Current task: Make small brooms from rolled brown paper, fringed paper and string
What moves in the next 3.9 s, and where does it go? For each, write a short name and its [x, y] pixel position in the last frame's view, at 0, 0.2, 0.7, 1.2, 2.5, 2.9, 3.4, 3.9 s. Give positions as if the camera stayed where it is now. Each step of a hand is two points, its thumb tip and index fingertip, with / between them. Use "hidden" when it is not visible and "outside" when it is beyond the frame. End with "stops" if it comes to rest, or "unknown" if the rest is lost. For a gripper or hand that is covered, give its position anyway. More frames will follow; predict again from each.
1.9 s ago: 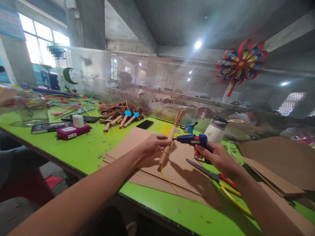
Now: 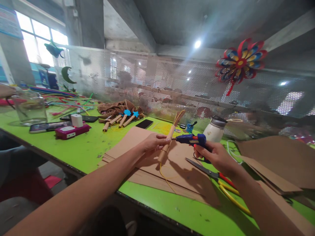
blue hot glue gun: [192, 140] [192, 141] [192, 140] [192, 142] [189, 146] [188, 147] [188, 146] [190, 144]
right hand: [196, 147]/[197, 155] [196, 147]/[198, 155] [195, 147]/[198, 155] [196, 148]/[198, 156] [194, 154]/[195, 160] [193, 154]/[195, 160] [193, 154]/[195, 160] [194, 152]/[196, 158]

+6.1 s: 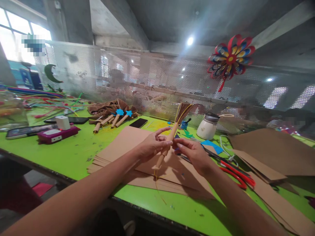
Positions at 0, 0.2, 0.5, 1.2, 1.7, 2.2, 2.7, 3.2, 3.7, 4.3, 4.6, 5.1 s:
small brown paper broom with yellow string: [170, 139] [169, 139] [165, 141] [174, 165] [171, 170] [170, 167] [171, 166] [170, 167] stops
left hand: [172, 144]/[171, 129] [171, 143]/[169, 129] [166, 147]/[165, 137] [168, 175]/[179, 157] [168, 174]/[169, 166] [172, 171]/[168, 166] [172, 168]/[168, 166] [170, 170]/[168, 165] [159, 164]/[161, 164] [157, 164]/[164, 155] stops
right hand: [177, 145]/[173, 143] [178, 146]/[177, 145] [184, 144]/[183, 144] [182, 166]/[178, 157] [175, 170]/[176, 172] [173, 168]/[172, 168] [172, 166]/[173, 168] [173, 167]/[174, 172] [173, 168]/[174, 172] [173, 170]/[172, 172] stops

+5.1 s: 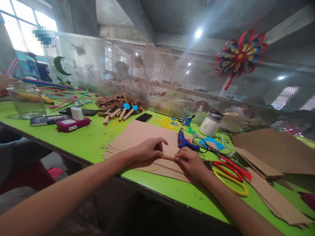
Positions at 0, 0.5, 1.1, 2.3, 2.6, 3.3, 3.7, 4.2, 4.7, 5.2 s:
small brown paper broom with yellow string: [172, 158] [172, 158] [171, 158] [172, 158] [172, 157] [172, 157] [172, 156] [176, 149] [176, 120] [165, 115]
left hand: [161, 154]/[167, 146] [161, 155]/[166, 148] [161, 155]/[166, 148] [163, 155]/[165, 151] [164, 156]/[165, 153] [166, 155]/[167, 152] [165, 156]/[168, 151] [172, 149]/[174, 145] [174, 134]/[171, 135] [166, 127]/[169, 128]
right hand: [176, 158]/[174, 160] [175, 158]/[173, 156] [175, 158]/[173, 158] [176, 160]/[173, 157] [179, 158]/[175, 154] [175, 158]/[175, 159] [176, 157]/[176, 158] [181, 152]/[180, 154] [190, 146]/[186, 139] [180, 144]/[177, 146]

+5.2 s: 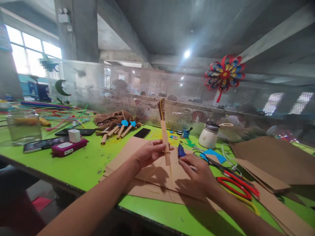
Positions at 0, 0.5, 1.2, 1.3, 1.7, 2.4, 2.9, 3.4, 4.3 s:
small brown paper broom with yellow string: [164, 133] [167, 136] [164, 136] [166, 138] [168, 139] [169, 144] [172, 144] [164, 139] [156, 131]
left hand: [166, 146]/[169, 145] [168, 151]/[173, 146] [171, 154]/[176, 151] [172, 154]/[176, 153] [176, 155]/[178, 151] [174, 152]/[174, 152] [175, 154]/[178, 155] [167, 142]/[168, 146] [165, 139]/[162, 140]
right hand: [182, 162]/[179, 165] [169, 156]/[165, 154] [173, 160]/[170, 163] [173, 161]/[171, 164] [175, 159]/[172, 161] [172, 163]/[170, 166] [171, 160]/[168, 163] [165, 169]/[165, 170] [167, 164]/[165, 162]

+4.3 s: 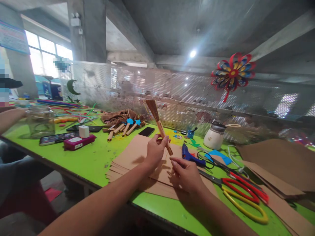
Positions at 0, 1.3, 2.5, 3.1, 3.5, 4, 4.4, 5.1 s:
small brown paper broom with yellow string: [160, 128] [160, 136] [169, 144] stops
left hand: [169, 137]/[167, 138] [162, 137]/[164, 138] [172, 143]/[173, 147] [174, 141]/[176, 147] [176, 148]/[176, 149] stops
right hand: [171, 162]/[169, 160] [174, 166]/[175, 170] [173, 160]/[171, 167] [174, 162]/[172, 168] stops

